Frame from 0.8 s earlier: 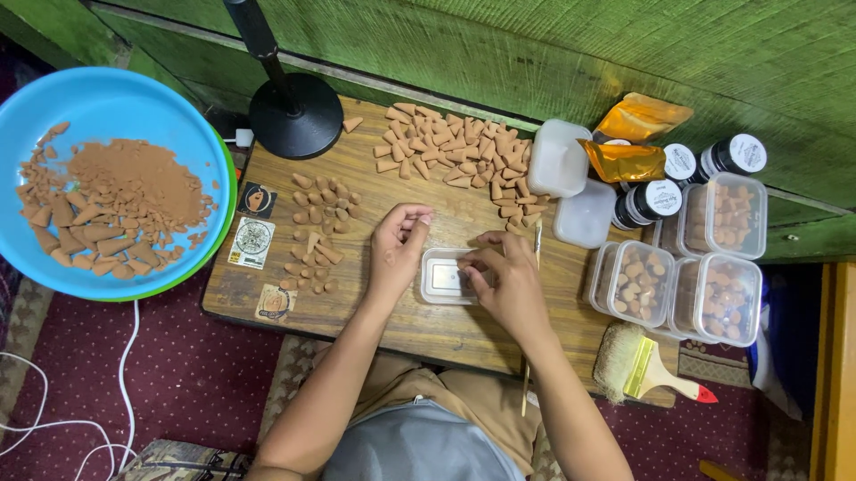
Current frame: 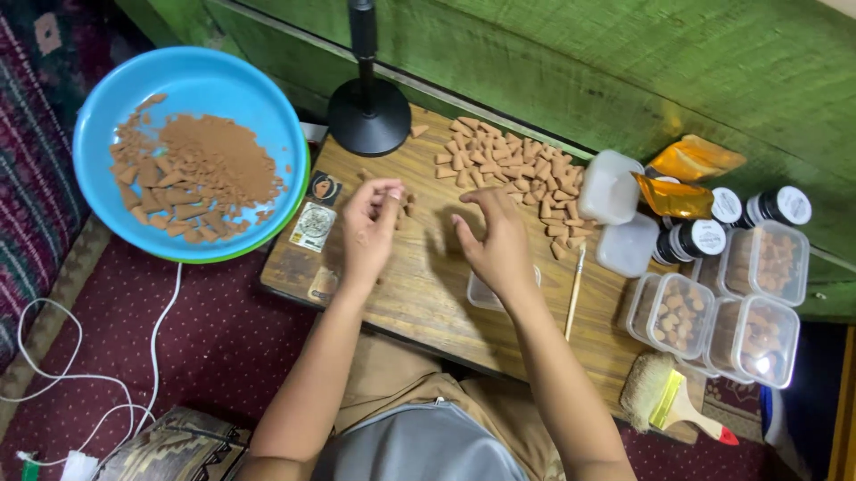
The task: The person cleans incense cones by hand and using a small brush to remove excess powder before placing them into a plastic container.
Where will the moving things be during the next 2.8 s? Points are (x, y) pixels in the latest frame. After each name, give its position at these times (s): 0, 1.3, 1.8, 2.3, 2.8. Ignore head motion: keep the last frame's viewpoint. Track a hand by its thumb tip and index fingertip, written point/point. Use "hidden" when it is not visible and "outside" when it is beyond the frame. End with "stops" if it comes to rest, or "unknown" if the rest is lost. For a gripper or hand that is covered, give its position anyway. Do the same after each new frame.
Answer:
small brown incense cone: (397, 196) (497, 237) (516, 274) (516, 274) hidden
left hand: (394, 191)/(401, 182) (437, 207)/(443, 197) (481, 228)/(488, 219) (476, 227)/(482, 218) (470, 225)/(476, 216)
right hand: (454, 219)/(462, 202) (502, 241)/(504, 229) (562, 263)/(552, 251) (537, 292)/(533, 277) (522, 293)/(524, 290)

